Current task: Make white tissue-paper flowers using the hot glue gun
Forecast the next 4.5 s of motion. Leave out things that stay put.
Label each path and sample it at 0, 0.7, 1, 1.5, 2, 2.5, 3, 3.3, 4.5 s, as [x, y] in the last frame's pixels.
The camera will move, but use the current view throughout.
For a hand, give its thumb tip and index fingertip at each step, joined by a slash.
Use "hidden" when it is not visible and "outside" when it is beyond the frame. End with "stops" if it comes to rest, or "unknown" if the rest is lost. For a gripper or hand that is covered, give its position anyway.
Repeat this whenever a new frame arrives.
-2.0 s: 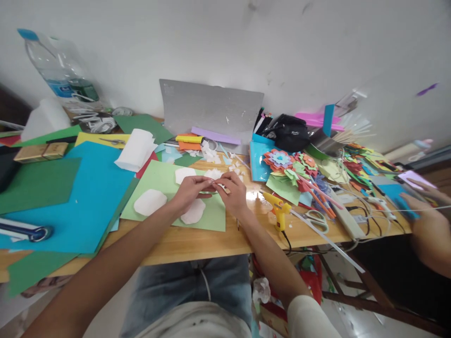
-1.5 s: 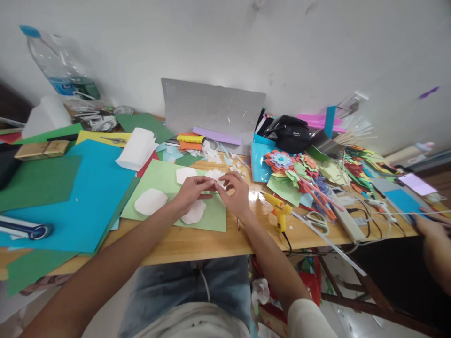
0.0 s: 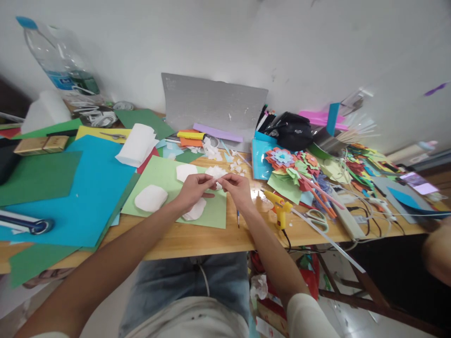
left hand: [221, 180]/[218, 183] [218, 177]/[215, 181] [219, 178]/[216, 182] [217, 177]/[216, 180] [216, 174]/[217, 179] [219, 179]/[219, 182] [219, 180]/[217, 184] [219, 179]/[217, 181] [209, 177]/[213, 175]

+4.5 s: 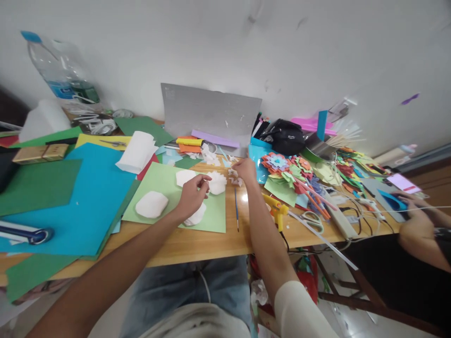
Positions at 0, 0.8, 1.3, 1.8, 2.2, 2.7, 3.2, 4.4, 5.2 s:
small white tissue petal: hidden hidden [216, 175] [215, 186] [215, 186] [214, 187] [215, 187] [216, 189] [219, 189]
left hand: [209, 183]/[212, 181] [206, 181]/[210, 179] [208, 176]/[210, 175] [217, 184]/[213, 181] [217, 183]/[213, 180] [216, 183]/[213, 179] [214, 185]/[213, 176] [217, 184]/[216, 185] [221, 189]/[217, 189]

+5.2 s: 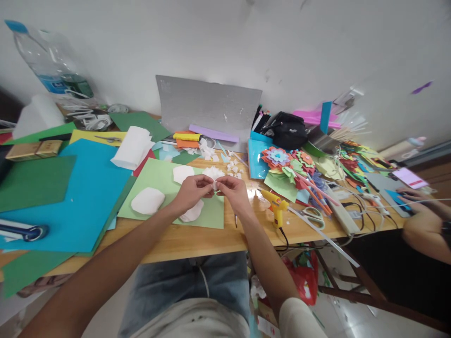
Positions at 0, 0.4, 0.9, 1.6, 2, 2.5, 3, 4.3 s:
left hand: [217, 185]/[214, 185] [215, 183]/[213, 182] [214, 181]/[214, 181] [217, 183]/[214, 184] [218, 183]/[214, 185] [218, 183]/[214, 187] [219, 183]/[215, 187] [200, 171]/[204, 175]
right hand: [216, 183]/[215, 182] [219, 185]/[215, 185] [216, 184]/[215, 185] [217, 182]/[215, 185] [218, 182]/[215, 184] [217, 180]/[215, 183] [220, 178]/[218, 181] [221, 149]/[218, 150]

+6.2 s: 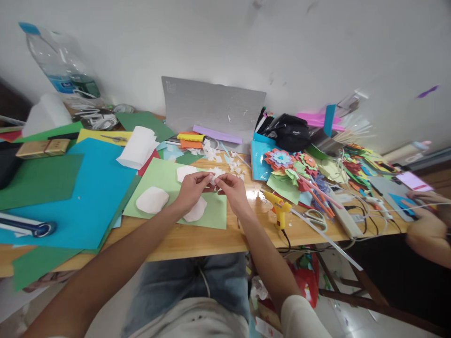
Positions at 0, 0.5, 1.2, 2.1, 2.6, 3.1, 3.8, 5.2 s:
left hand: [215, 175]/[215, 175] [216, 177]/[215, 179] [216, 176]/[216, 178] [215, 184]/[219, 175] [217, 183]/[217, 179] [216, 181]/[215, 177] [220, 184]/[214, 176] [220, 184]/[217, 183]

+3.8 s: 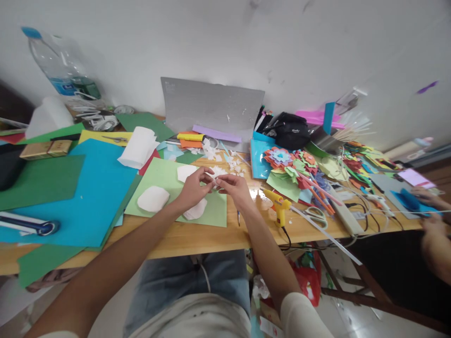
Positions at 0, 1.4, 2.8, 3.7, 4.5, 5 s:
small white tissue petal: [215, 181] [216, 184] [217, 181] [237, 155] hidden hidden
left hand: [219, 183]/[214, 175] [219, 182]/[216, 182] [217, 178]/[216, 181] [210, 177]/[211, 180] stops
right hand: [217, 181]/[216, 180] [219, 181]/[218, 178] [219, 180]/[217, 181] [239, 154]/[239, 154] [222, 155]/[220, 155] [222, 155]/[221, 156]

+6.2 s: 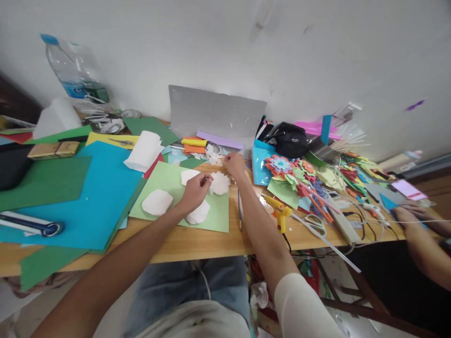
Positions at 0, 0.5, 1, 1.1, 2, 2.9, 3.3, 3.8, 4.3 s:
small white tissue petal: hidden hidden hidden [226, 155] [217, 180] [217, 183] [218, 179] [218, 184] [218, 186]
left hand: [211, 179]/[212, 182] [210, 180]/[212, 180] [210, 180]/[212, 180] [211, 180]/[212, 180] [218, 179]/[216, 177] [220, 181]/[217, 181] [218, 179]/[215, 178] [219, 181]/[216, 178] [219, 183]/[217, 177]
right hand: [228, 158]/[225, 159] [230, 157]/[228, 158] [230, 155]/[226, 156] [230, 153]/[227, 155] [219, 178]/[218, 179] [221, 183]/[217, 181] [223, 186]/[214, 183] [221, 182]/[220, 186] [218, 186]/[218, 189]

